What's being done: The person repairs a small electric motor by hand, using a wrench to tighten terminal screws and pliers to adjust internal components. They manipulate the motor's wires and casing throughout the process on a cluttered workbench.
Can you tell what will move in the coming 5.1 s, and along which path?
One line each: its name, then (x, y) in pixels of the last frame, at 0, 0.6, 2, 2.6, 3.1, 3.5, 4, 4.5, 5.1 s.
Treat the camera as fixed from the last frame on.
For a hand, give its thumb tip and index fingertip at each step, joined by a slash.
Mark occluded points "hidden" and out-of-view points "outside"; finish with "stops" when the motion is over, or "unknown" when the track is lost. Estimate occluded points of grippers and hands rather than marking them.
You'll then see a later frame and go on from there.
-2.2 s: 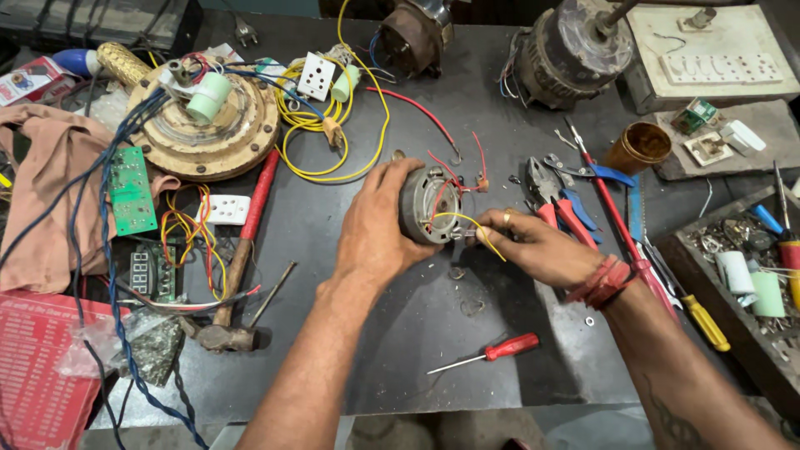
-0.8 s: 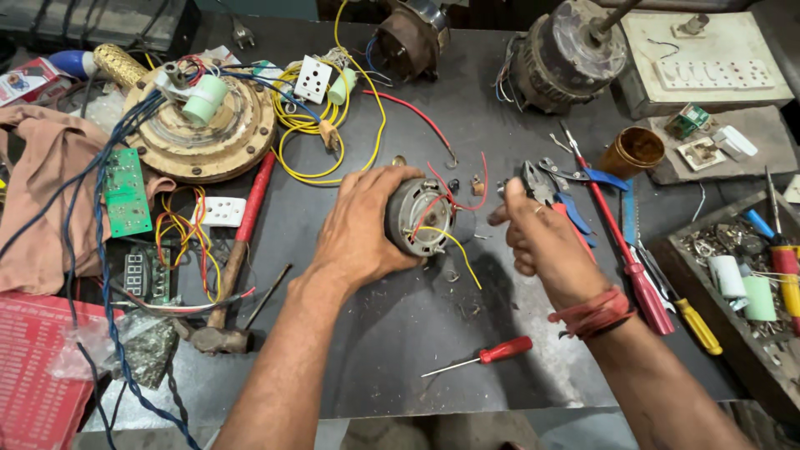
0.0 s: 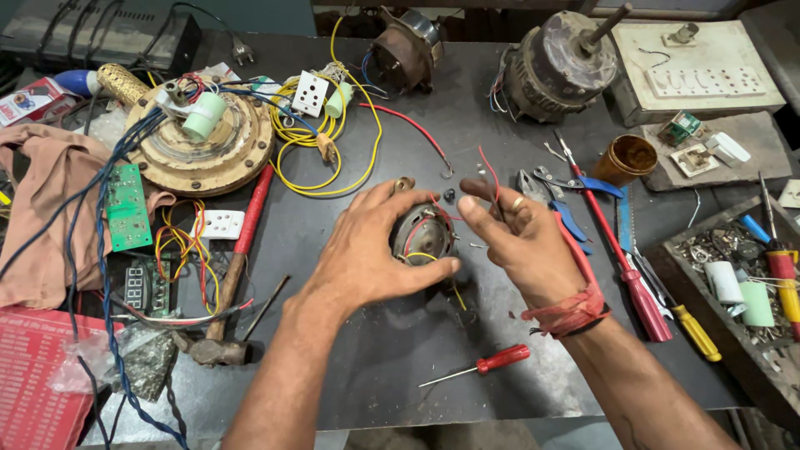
small silver wrench: (479, 203) (461, 208) (477, 217) (481, 209) (496, 218) (487, 220) (481, 196) (443, 224) (481, 229)
left hand: (450, 268)/(430, 195) (422, 220)/(428, 189) (413, 188)/(397, 167) (431, 197)/(402, 198) (423, 196)/(410, 188) stops
right hand: (468, 208)/(460, 197) (443, 238)/(444, 219) (448, 229)/(450, 222) (457, 216)/(453, 220) (470, 223)/(477, 236) (503, 217)/(494, 221) (492, 205)/(482, 207) (461, 238)/(445, 227) (496, 231)/(488, 225)

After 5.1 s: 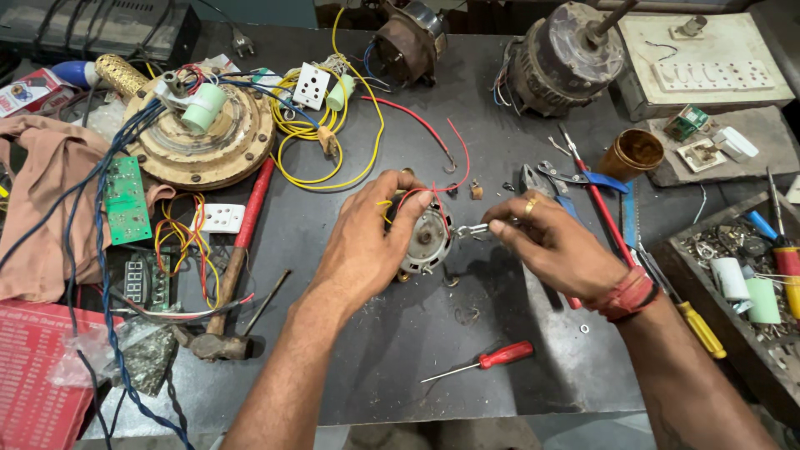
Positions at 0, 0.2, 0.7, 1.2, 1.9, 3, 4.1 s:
small silver wrench: (482, 229) (474, 227) (473, 226) (475, 226) (461, 249) (449, 254) (471, 243)
right hand: (497, 230)/(489, 224) (485, 231)/(479, 219) (484, 231)/(481, 212) (483, 233)/(490, 218) (468, 252)/(491, 254) (450, 265)/(457, 314) (487, 249)/(483, 245)

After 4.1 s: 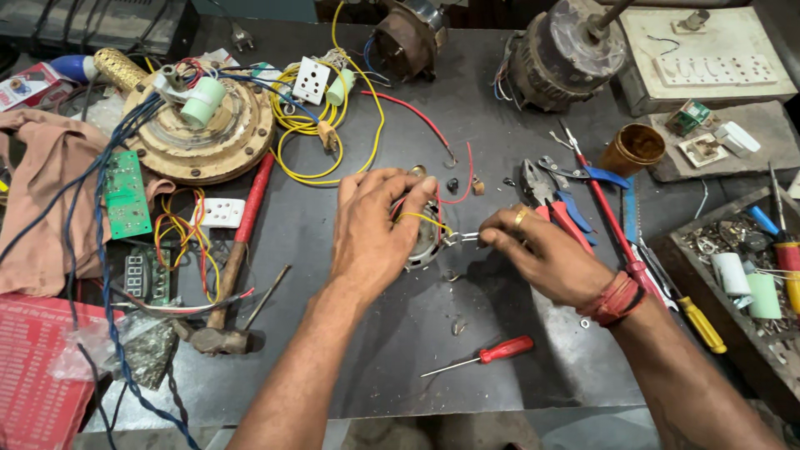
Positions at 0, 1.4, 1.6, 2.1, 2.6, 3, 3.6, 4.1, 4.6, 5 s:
small grey and black electric motor: (420, 233) (423, 233) (424, 235) (425, 229) (424, 228) (438, 219) (414, 219) (412, 222) (461, 215) (447, 243)
small silver wrench: (472, 236) (450, 255) (449, 256) (468, 243) (489, 238) (493, 242) (501, 251) stops
left hand: (431, 190)/(421, 186) (431, 194)/(426, 185) (431, 193)/(426, 182) (441, 191)/(425, 177) (436, 269)/(405, 171) (436, 224)/(430, 186) (383, 185)/(424, 196) (382, 180)/(431, 192) (390, 194)/(331, 164) (442, 305)/(415, 190)
right hand: (489, 242)/(484, 239) (449, 269)/(467, 312) (447, 263)/(447, 317) (483, 261)/(479, 284) (484, 238)/(498, 226) (497, 220)/(475, 214) (477, 234)/(478, 220) (466, 248)/(478, 214) (445, 262)/(496, 174) (424, 285)/(452, 193)

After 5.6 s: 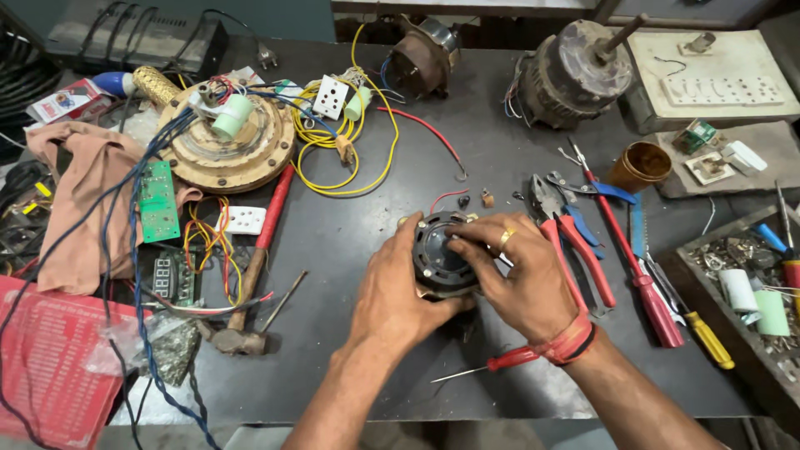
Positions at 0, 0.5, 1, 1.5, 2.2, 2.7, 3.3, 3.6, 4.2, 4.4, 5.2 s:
small grey and black electric motor: (445, 254) (440, 250) (439, 243) (445, 239) (443, 243) (445, 248) (440, 247) (438, 248) (450, 236) (431, 221) (418, 223)
red-handled pliers: (556, 221) (556, 221) (491, 227) (512, 221) (531, 229) (524, 231) (526, 220) stops
left hand: (466, 305)/(411, 213) (461, 300)/(414, 214) (465, 288)/(409, 207) (466, 281)/(415, 209) (445, 236)/(442, 217) (456, 238)/(440, 227) (450, 282)/(425, 188) (449, 294)/(415, 197) (471, 263)/(421, 196) (439, 210)/(405, 200) (372, 190)/(412, 200)
right hand: (454, 251)/(454, 232) (544, 294)/(581, 247) (516, 300)/(541, 234) (526, 300)/(542, 228) (539, 275)/(580, 242) (504, 253)/(518, 228) (467, 257)/(458, 218) (452, 247)/(444, 224) (498, 207)/(500, 180) (528, 192)/(514, 175) (469, 243)/(467, 211)

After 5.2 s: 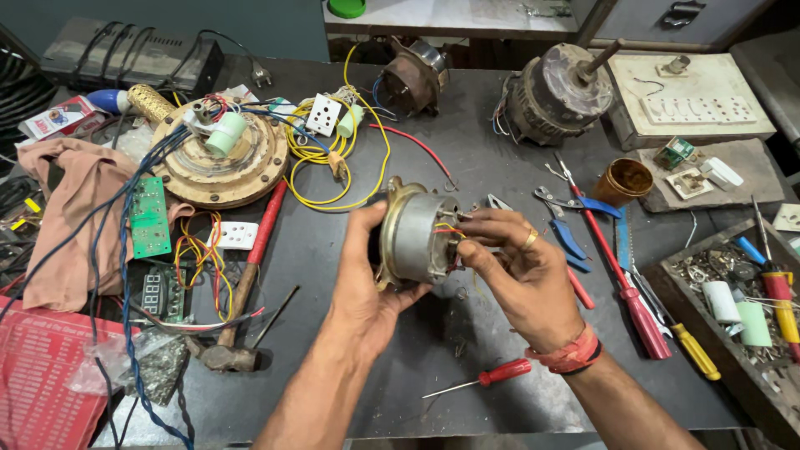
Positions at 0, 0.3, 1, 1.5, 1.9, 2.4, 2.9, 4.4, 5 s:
small grey and black electric motor: (416, 235) (395, 234) (360, 228) (363, 232) (373, 229) (425, 251) (480, 242) (461, 251) (476, 260)
red-handled pliers: (516, 228) (519, 240) (474, 266) (460, 273) (466, 260) (500, 248) hidden (527, 263) (527, 263)
left hand: (371, 204)/(411, 213) (349, 202)/(386, 202) (311, 205)/(347, 201) (316, 206)/(350, 204) (330, 202)/(360, 200) (397, 212)/(413, 224) (417, 226)/(434, 215) (409, 212)/(408, 206) (432, 213)/(435, 201)
right hand: (467, 254)/(465, 223) (494, 268)/(526, 215) (485, 294)/(472, 285) (453, 309)/(457, 291) (455, 299)/(476, 256) (502, 254)/(526, 222) (520, 236)/(481, 233) (491, 257)/(468, 240) (531, 236)/(462, 265)

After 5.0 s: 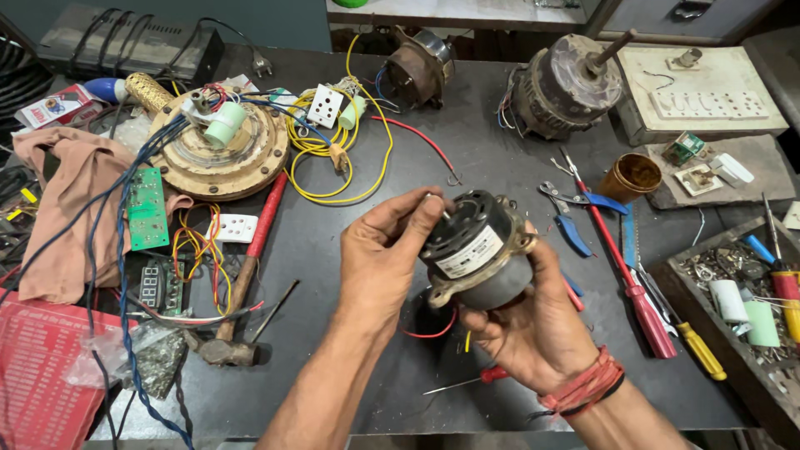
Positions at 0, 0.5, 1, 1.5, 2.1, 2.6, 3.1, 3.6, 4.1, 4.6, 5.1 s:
small grey and black electric motor: (479, 252) (468, 246) (462, 233) (443, 245) (482, 250) (498, 243) (462, 244) (411, 240) (413, 248) (419, 258) (416, 261)
left hand: (435, 205)/(438, 192) (421, 205)/(414, 192) (495, 274)/(457, 219) (469, 291)/(424, 200) (487, 319)/(398, 165) (511, 310)/(433, 209) (516, 270)/(412, 195) (409, 210)/(400, 206) (407, 213)/(381, 218) (406, 213)/(394, 261) (411, 217)/(369, 263)
right hand: (535, 228)/(465, 257) (508, 249)/(472, 240) (530, 239)/(455, 241) (491, 269)/(491, 214) (546, 240)/(476, 229) (568, 233)/(490, 221) (528, 244)/(463, 240) (486, 252)/(465, 263) (461, 275)/(456, 259) (473, 254)/(475, 265) (459, 259)/(460, 290)

